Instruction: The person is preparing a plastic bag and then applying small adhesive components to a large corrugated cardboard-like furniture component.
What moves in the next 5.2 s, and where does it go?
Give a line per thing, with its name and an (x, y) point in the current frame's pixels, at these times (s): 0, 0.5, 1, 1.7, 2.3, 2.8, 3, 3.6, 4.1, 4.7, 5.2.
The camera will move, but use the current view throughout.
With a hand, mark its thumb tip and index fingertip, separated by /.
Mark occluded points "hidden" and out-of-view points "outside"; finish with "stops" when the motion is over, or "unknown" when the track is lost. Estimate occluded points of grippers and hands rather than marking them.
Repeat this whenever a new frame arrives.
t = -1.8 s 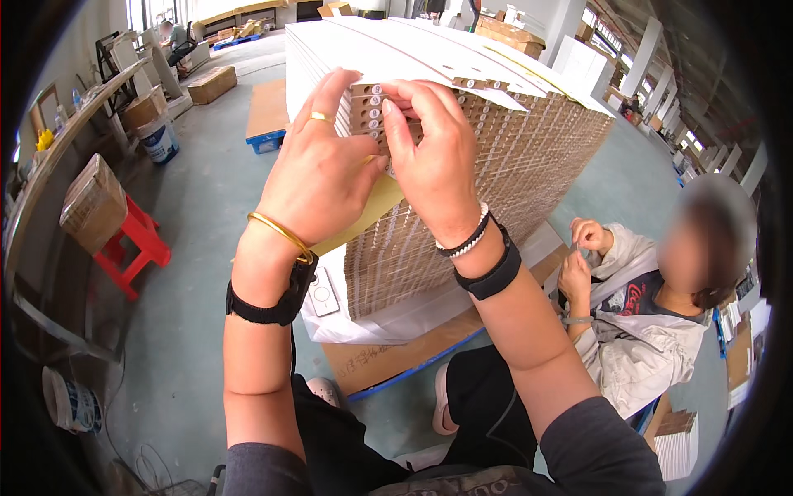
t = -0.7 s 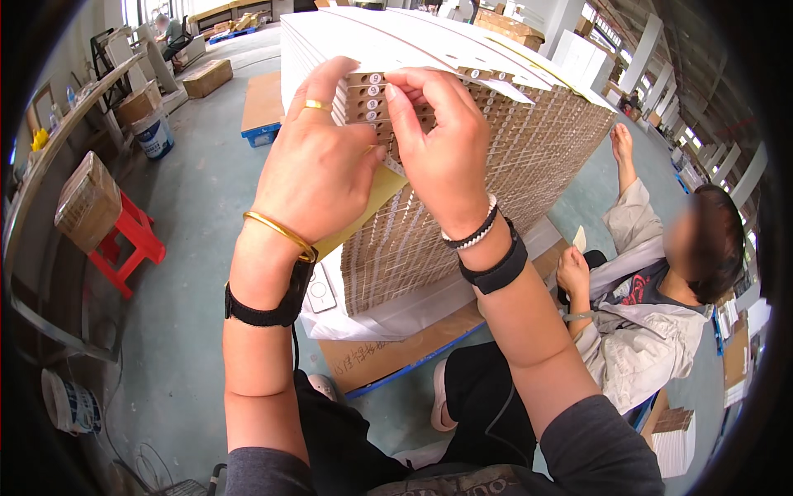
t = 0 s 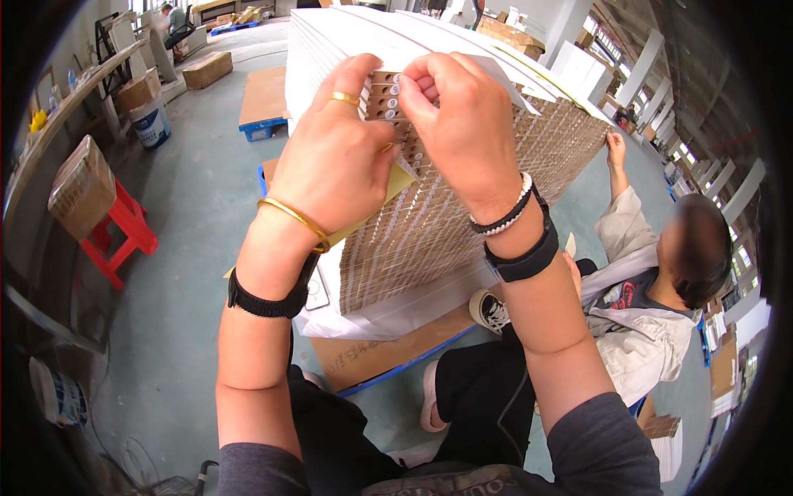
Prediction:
small round white sticker: (398, 79) (404, 79) (399, 82) (396, 87) (396, 89) (396, 89) (396, 90) (399, 108) (393, 103) (396, 109) (394, 102)
right hand: (410, 84)/(420, 87) (415, 89)/(419, 86) (409, 88)/(418, 85) (406, 94)/(412, 96) (405, 96)/(410, 96) (408, 97)/(415, 96) (409, 99)/(415, 97) (413, 112)/(411, 116) (405, 106)/(406, 109) (408, 116)/(408, 118) (404, 109)/(409, 110)

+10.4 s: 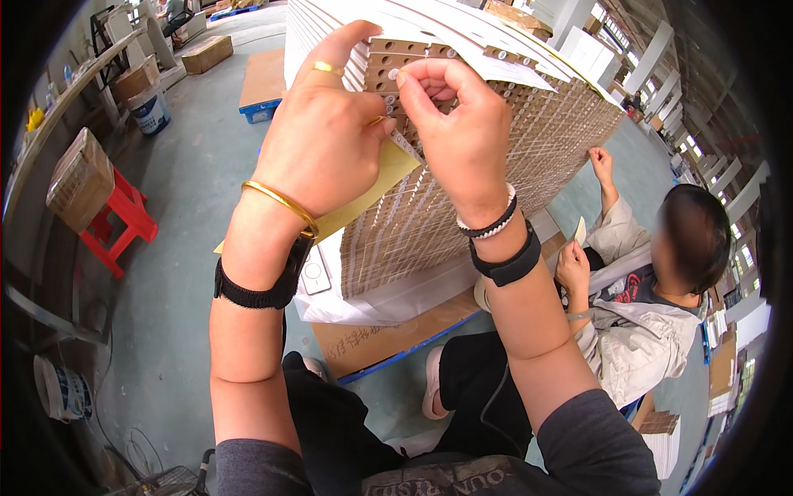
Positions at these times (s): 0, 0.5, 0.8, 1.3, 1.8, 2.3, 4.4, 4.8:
yellow sticker backing sheet: (392, 167) (391, 169) (391, 168) (389, 167) (389, 168) (388, 169) (377, 178) (380, 179)
small round white sticker: (394, 74) (391, 75) (391, 77) (399, 78) (396, 77) (395, 78) (385, 107) (385, 107)
right hand: (405, 82)/(408, 74) (405, 81)/(412, 73) (406, 84)/(410, 74) (413, 93)/(418, 81) (406, 88)/(411, 77) (410, 83)/(414, 76) (399, 115)/(402, 110) (402, 111)/(406, 104)

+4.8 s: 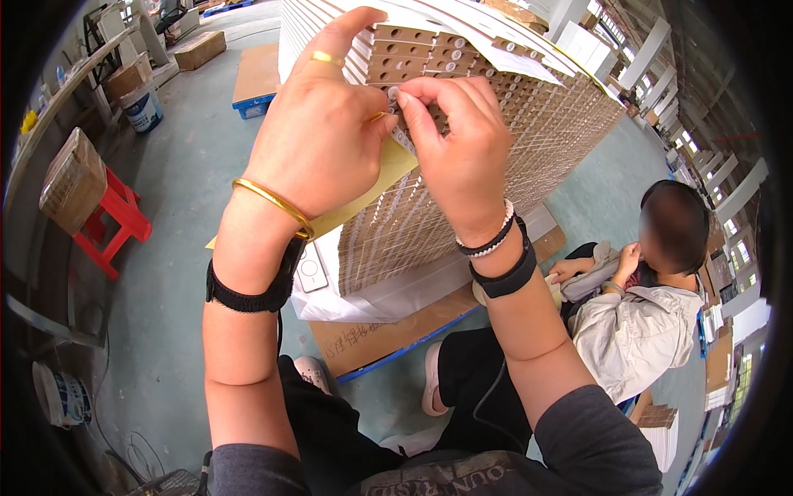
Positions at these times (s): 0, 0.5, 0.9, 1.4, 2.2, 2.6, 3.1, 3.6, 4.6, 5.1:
yellow sticker backing sheet: (389, 167) (391, 165) (390, 164) (389, 164) (386, 168) (382, 170) (383, 173) (380, 174) (369, 179) (370, 179)
small round white sticker: (394, 93) (396, 100) (395, 90) (395, 90) (393, 101) (392, 102) (391, 106) (390, 104) (395, 114) (386, 113)
right hand: (411, 98)/(416, 90) (412, 111)/(418, 104) (407, 100)/(416, 88) (408, 98)/(415, 88) (403, 110)/(405, 101) (404, 113)/(410, 104) (407, 113)/(409, 102) (400, 115)/(406, 108) (408, 127)/(411, 120) (398, 122)/(402, 120)

